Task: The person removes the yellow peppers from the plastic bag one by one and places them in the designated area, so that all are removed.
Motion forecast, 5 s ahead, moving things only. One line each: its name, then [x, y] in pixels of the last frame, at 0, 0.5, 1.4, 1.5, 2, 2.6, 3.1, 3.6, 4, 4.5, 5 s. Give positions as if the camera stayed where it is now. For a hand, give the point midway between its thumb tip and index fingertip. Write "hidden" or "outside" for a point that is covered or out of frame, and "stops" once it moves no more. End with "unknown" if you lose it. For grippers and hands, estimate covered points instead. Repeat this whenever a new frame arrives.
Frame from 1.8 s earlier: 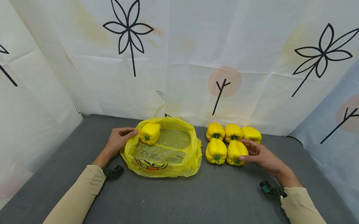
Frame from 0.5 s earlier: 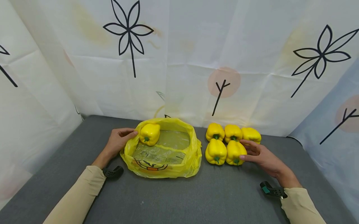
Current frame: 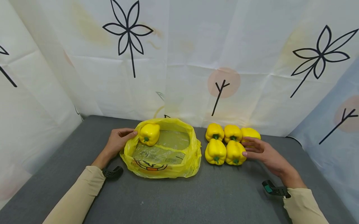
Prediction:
right hand: [244, 145] [245, 142] [231, 125] [228, 123] [213, 119] [196, 114] [185, 112] [174, 109] [168, 111] [166, 114] [160, 121]

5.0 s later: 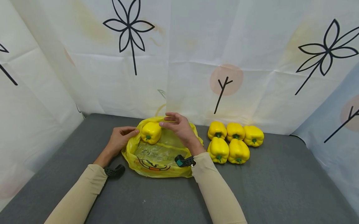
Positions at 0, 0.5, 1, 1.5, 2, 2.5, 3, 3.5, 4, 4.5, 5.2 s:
yellow bell pepper: [151, 133] [151, 133] [151, 132] [151, 132] [151, 135] [151, 136] [152, 135] [152, 130] [151, 127] [152, 125] [152, 122]
right hand: [161, 119] [158, 125] [155, 126] [154, 129] [153, 132] [153, 132] [153, 130] [154, 126] [153, 123] [155, 120] [154, 118]

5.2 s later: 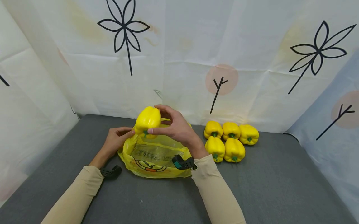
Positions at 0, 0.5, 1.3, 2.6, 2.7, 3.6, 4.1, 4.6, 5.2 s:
yellow bell pepper: [148, 122] [149, 121] [161, 120] [210, 133] [214, 133] [247, 136] [252, 139] [258, 140] [259, 145]
right hand: [151, 118] [151, 116] [163, 116] [214, 130] [218, 130] [251, 132] [256, 135] [262, 136] [263, 140]

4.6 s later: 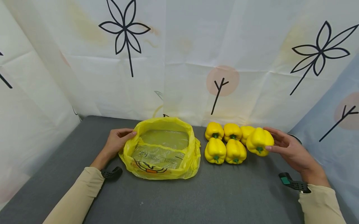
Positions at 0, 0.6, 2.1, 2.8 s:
yellow bell pepper: [260, 142] [261, 146] [256, 155] [255, 155]
right hand: [264, 137] [264, 141] [259, 150] [258, 151]

